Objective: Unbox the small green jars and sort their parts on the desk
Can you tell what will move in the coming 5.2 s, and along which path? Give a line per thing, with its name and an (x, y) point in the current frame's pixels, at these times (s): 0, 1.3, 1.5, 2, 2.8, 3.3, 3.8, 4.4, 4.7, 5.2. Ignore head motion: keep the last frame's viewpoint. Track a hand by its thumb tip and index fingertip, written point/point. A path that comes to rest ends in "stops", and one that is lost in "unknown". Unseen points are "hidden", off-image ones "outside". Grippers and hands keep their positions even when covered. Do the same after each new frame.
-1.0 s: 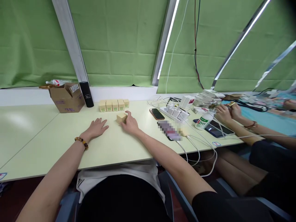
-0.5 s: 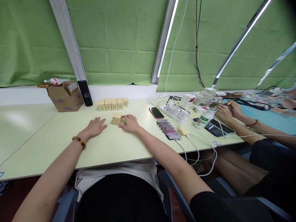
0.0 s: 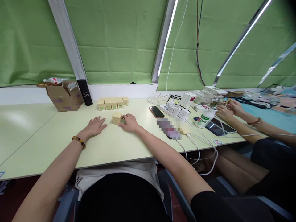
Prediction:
left hand: (107, 124)/(104, 118) (108, 124)/(106, 117) (113, 123)/(110, 121) (113, 125)/(112, 116) (117, 121)/(114, 114) (116, 120)/(114, 118) (118, 121)/(115, 119) stops
right hand: (118, 124)/(122, 119) (130, 119)/(129, 116) (128, 120)/(126, 118) (124, 121)/(121, 122) (118, 119)/(118, 109) (120, 122)/(118, 109) (120, 122)/(119, 110) stops

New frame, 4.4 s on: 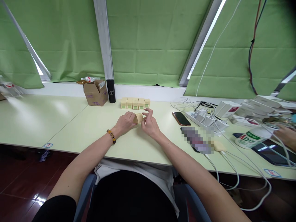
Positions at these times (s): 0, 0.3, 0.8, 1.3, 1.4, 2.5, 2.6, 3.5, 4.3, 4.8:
small yellow carton: (138, 118) (139, 118) (138, 119) (139, 117) (139, 117) (138, 116) (138, 116) (139, 119) (134, 112) (129, 109)
green jar lid: hidden hidden hidden hidden hidden (136, 117) (136, 117) (141, 119) (145, 114) (140, 123)
clear jar base: hidden hidden hidden hidden hidden hidden hidden hidden (143, 117) (140, 126)
left hand: (137, 121)/(135, 118) (138, 122)/(135, 119) (138, 122)/(136, 119) (137, 123)/(136, 115) (137, 123)/(136, 117) (137, 122)/(136, 112) (137, 122)/(136, 111) (138, 125)/(142, 114) (132, 118)/(131, 109) (129, 110)/(129, 108)
right hand: (142, 120)/(144, 110) (139, 120)/(142, 110) (141, 120)/(142, 111) (149, 112)/(149, 108) (151, 113)/(150, 108) (146, 122)/(143, 124) (146, 122)/(142, 124) (142, 119)/(142, 121) (149, 111)/(149, 113) (143, 120)/(141, 121)

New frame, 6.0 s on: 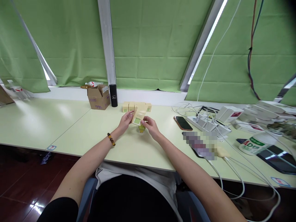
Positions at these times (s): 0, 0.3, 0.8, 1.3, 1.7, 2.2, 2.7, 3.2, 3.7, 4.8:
small yellow carton: (138, 117) (141, 114) (140, 115) (140, 115) (140, 114) (141, 114) (141, 114) (142, 115) (143, 114) (118, 105)
left hand: (133, 114)/(135, 111) (137, 120)/(137, 111) (138, 120)/(137, 112) (138, 121)/(136, 113) (138, 123)/(137, 113) (138, 120)/(138, 113) (139, 121)/(137, 114) (139, 121)/(138, 113) (138, 120)/(137, 119) (115, 110)/(113, 111)
right hand: (141, 120)/(140, 119) (144, 117)/(144, 118) (142, 118)/(142, 117) (140, 119)/(142, 118) (143, 117)/(142, 118) (144, 116)/(144, 118) (142, 117)/(141, 118) (144, 116)/(143, 116) (144, 117)/(145, 118) (147, 120)/(148, 116)

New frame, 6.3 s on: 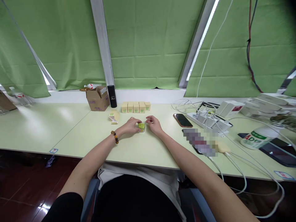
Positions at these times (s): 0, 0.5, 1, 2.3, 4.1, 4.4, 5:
green jar lid: (142, 125) (137, 118) (139, 120) (137, 122) (130, 118) (131, 117) (136, 118)
clear jar base: (142, 129) (139, 121) (142, 121) (139, 124) (156, 120) stops
left hand: (141, 130)/(142, 124) (139, 121)/(139, 115) (135, 123)/(138, 112) (136, 118)/(135, 120) (130, 115)/(129, 118) (130, 114)/(130, 117) (134, 114)/(133, 117)
right hand: (149, 122)/(147, 119) (145, 118)/(141, 122) (140, 124)/(143, 118) (137, 126)/(137, 121) (158, 121)/(158, 118) (158, 120)/(159, 114) (138, 121)/(140, 118)

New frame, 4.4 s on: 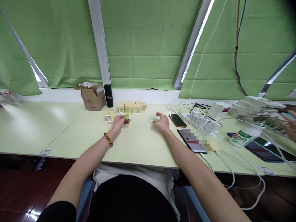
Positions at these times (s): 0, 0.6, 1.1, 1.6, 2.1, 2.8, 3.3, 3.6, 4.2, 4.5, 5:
green jar lid: (128, 117) (133, 118) (136, 117) (134, 113) (134, 116) (134, 118) (135, 119) (135, 118) (133, 115) stops
white inner jar cup: (130, 117) (136, 119) (139, 118) (136, 115) (137, 118) (136, 118) (138, 118) (139, 117) (149, 113) (147, 114) (145, 115)
left hand: (127, 114)/(126, 117) (131, 114)/(130, 117) (133, 117)/(132, 115) (134, 118)/(133, 111) (135, 119)/(136, 113) (134, 119)/(136, 116) (137, 123)/(137, 116) (137, 121)/(137, 116) (133, 118)/(132, 112) stops
right hand: (154, 121)/(155, 114) (135, 121)/(137, 118) (138, 120)/(140, 117) (138, 117)/(135, 114) (138, 121)/(136, 116) (137, 120)/(134, 115) (139, 120)/(137, 116) (139, 118)/(138, 116) (149, 111)/(148, 111) (144, 115)/(149, 111) (148, 118)/(143, 113)

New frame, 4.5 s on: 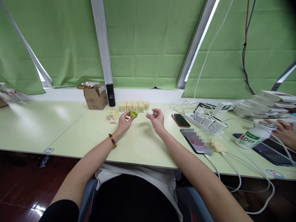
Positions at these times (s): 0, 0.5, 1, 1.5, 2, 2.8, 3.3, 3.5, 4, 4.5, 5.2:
green jar lid: (134, 114) (133, 114) (134, 115) (134, 114) (137, 114) (139, 119) (141, 118) (140, 119) stops
white inner jar cup: (150, 113) (147, 115) (146, 120) (146, 121) (146, 121) hidden hidden hidden hidden hidden hidden
left hand: (134, 116)/(131, 111) (134, 116)/(131, 111) (134, 117)/(132, 111) (135, 117)/(132, 111) (138, 119)/(134, 112) (136, 117)/(141, 126) (137, 120)/(137, 114) (137, 119)/(138, 116) (137, 119)/(137, 120) (137, 119)/(137, 121) (138, 121)/(137, 111)
right hand: (146, 115)/(152, 111) (150, 118)/(145, 113) (151, 123)/(146, 118) (150, 118)/(146, 112) (139, 123)/(141, 114) (139, 122)/(139, 114) (139, 121)/(140, 115) (139, 122)/(139, 115) (139, 123)/(139, 117) stops

